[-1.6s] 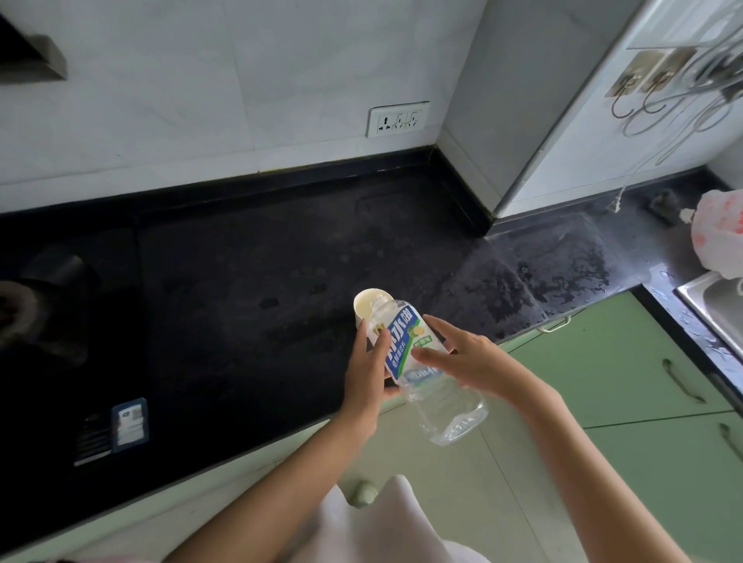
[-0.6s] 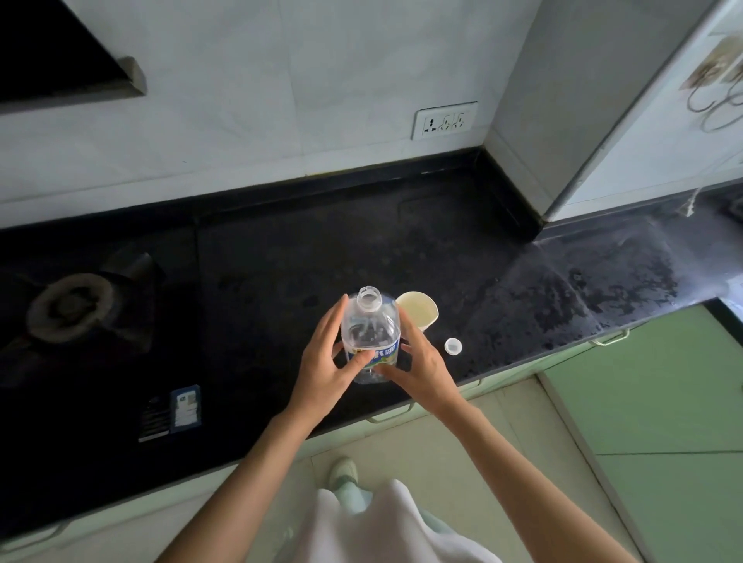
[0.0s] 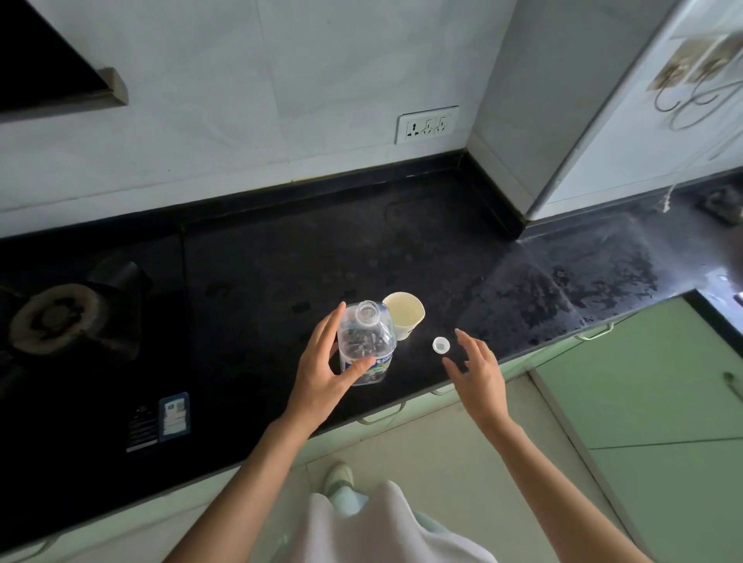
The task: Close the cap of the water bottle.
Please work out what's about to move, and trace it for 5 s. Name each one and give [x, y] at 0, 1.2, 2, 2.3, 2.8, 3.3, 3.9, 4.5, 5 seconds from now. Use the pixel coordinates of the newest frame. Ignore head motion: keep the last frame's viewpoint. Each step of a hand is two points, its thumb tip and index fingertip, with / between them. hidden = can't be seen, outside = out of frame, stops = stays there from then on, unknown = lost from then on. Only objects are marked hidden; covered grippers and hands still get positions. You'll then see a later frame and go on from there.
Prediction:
white bottle cap: [441, 345] [393, 306] [372, 307] [370, 308] [372, 308] stops
right hand: [445, 360]/[455, 331] [390, 317]/[384, 288] [363, 322]/[356, 297] [366, 321]/[344, 303] [354, 320]/[358, 295] [357, 320]/[360, 296] [350, 325]/[356, 291] [370, 325]/[356, 292] [364, 326]/[374, 303]

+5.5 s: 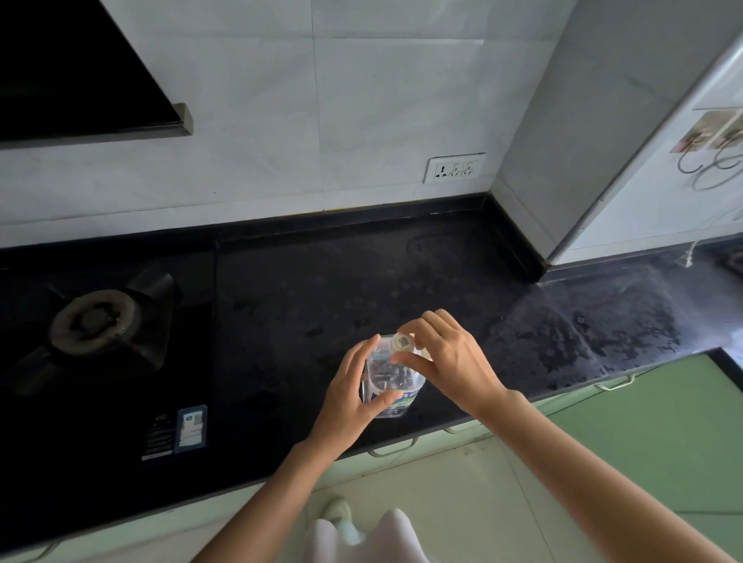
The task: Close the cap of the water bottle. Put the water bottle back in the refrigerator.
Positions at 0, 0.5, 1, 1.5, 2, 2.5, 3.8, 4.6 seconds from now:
clear plastic water bottle with blue-green label: [392, 377] [393, 377] [392, 378] [393, 377] [393, 368] [372, 364] hidden hidden
white bottle cap: [402, 342] [402, 341] [400, 343] [406, 343] [399, 332] [341, 306] hidden hidden
left hand: [400, 386]/[378, 333] [399, 387]/[379, 334] [399, 387]/[379, 335] [401, 385]/[382, 334] [392, 382]/[369, 326] [375, 369]/[320, 338] unknown
right hand: [392, 355]/[403, 334] [400, 351]/[394, 332] [397, 350]/[389, 333] [413, 360]/[415, 327] [404, 387]/[421, 338] [398, 358]/[384, 313] unknown

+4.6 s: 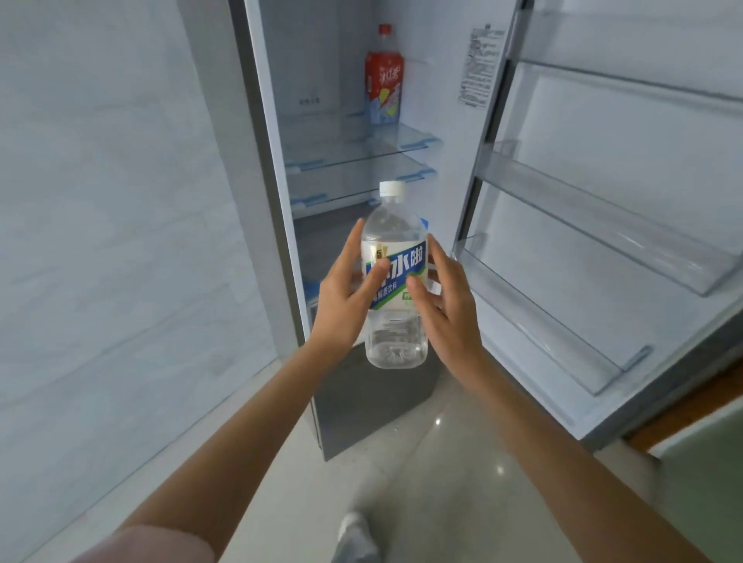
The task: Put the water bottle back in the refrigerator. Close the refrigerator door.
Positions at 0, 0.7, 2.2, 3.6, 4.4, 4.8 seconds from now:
clear plastic water bottle with blue-green label: [395, 279] [406, 106] [409, 91] [409, 91] [409, 91] hidden
white bottle cap: [391, 188] [403, 37] [412, 30] [412, 30] hidden hidden
gray refrigerator door with clear shelves: [604, 209] [604, 209] [604, 209] [604, 209] [538, 210] [498, 236]
left hand: [384, 260]/[362, 221] [400, 90]/[384, 64] [394, 89]/[386, 73] [537, 392]/[537, 363] [636, 401]/[629, 371] [612, 406]/[608, 371]
right hand: [411, 272]/[427, 235] [418, 101]/[428, 77] [421, 93]/[433, 76] [663, 395]/[655, 381] [735, 390]/outside [736, 392]/[728, 349]

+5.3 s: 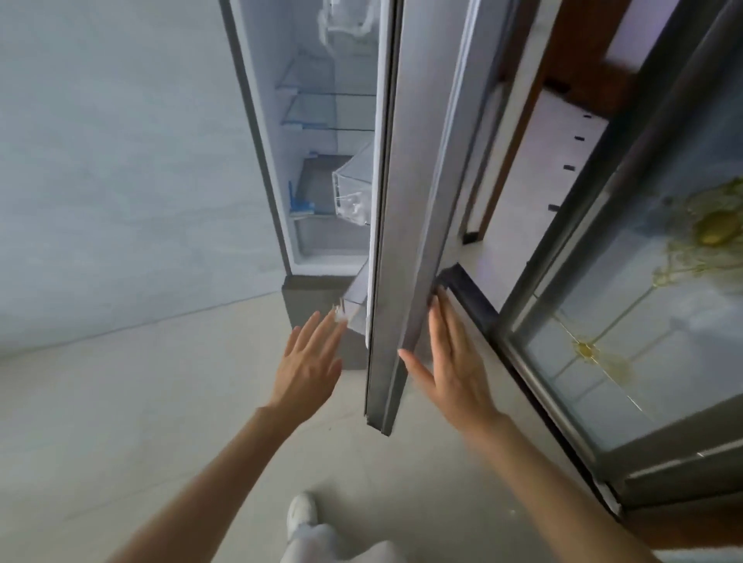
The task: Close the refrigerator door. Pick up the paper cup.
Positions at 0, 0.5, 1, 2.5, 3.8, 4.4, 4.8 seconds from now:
gray refrigerator door with clear shelves: [424, 174] [398, 102] [371, 97] hidden hidden hidden hidden
left hand: [335, 362]/[341, 323] [284, 312]/[279, 283] [250, 247]/[245, 213] outside unknown
right hand: [402, 346]/[435, 296] [276, 261]/[292, 211] [257, 189]/[259, 152] outside unknown

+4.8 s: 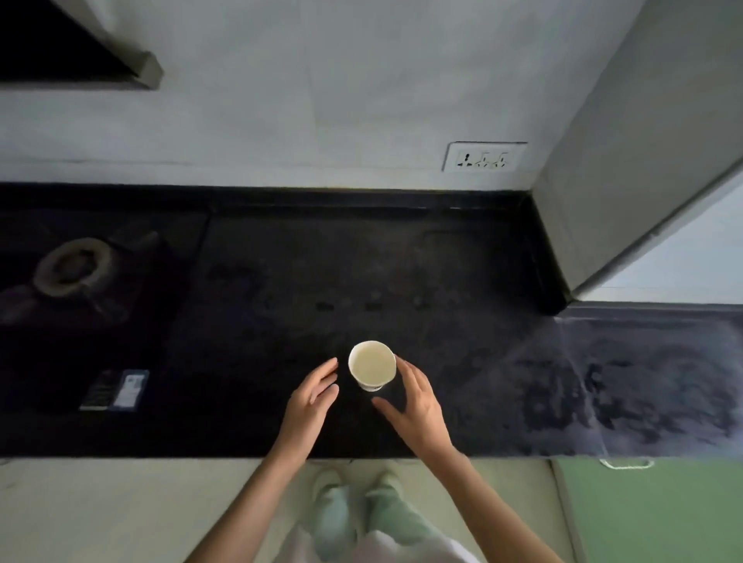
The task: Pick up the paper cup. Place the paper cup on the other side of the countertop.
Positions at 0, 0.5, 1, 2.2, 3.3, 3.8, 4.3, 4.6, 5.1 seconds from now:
white paper cup: [371, 366] [374, 363] [393, 348] outside outside outside outside outside outside
left hand: [338, 387]/[337, 362] [345, 373]/[353, 353] [363, 366]/[369, 337] outside outside outside outside outside outside
right hand: [374, 400]/[392, 359] [362, 379]/[376, 351] [380, 369]/[395, 331] outside outside outside outside outside outside

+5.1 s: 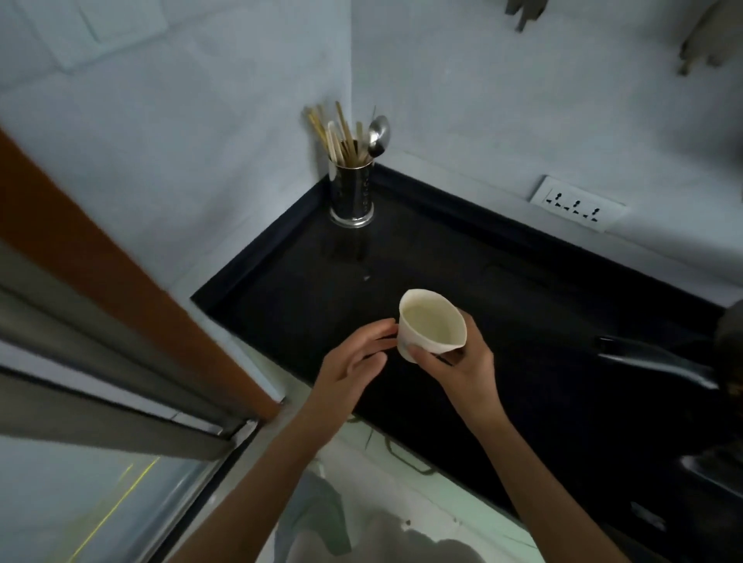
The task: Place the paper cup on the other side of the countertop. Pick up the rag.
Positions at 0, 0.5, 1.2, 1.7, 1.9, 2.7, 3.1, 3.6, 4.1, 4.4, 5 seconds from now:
white paper cup: [430, 325] [402, 244] [419, 200] [420, 207] [418, 208] [418, 208] [418, 208] hidden hidden hidden hidden
left hand: [386, 353]/[393, 326] [372, 254]/[382, 239] [401, 210]/[407, 193] [395, 214]/[403, 199] [389, 212]/[397, 197] [388, 323]/[404, 302] [470, 477]/[494, 457] outside outside unknown
right hand: [410, 349]/[437, 305] [383, 254]/[410, 233] [406, 205]/[425, 192] [409, 220]/[430, 202] [422, 221]/[443, 205] [451, 391]/[479, 387] outside outside unknown

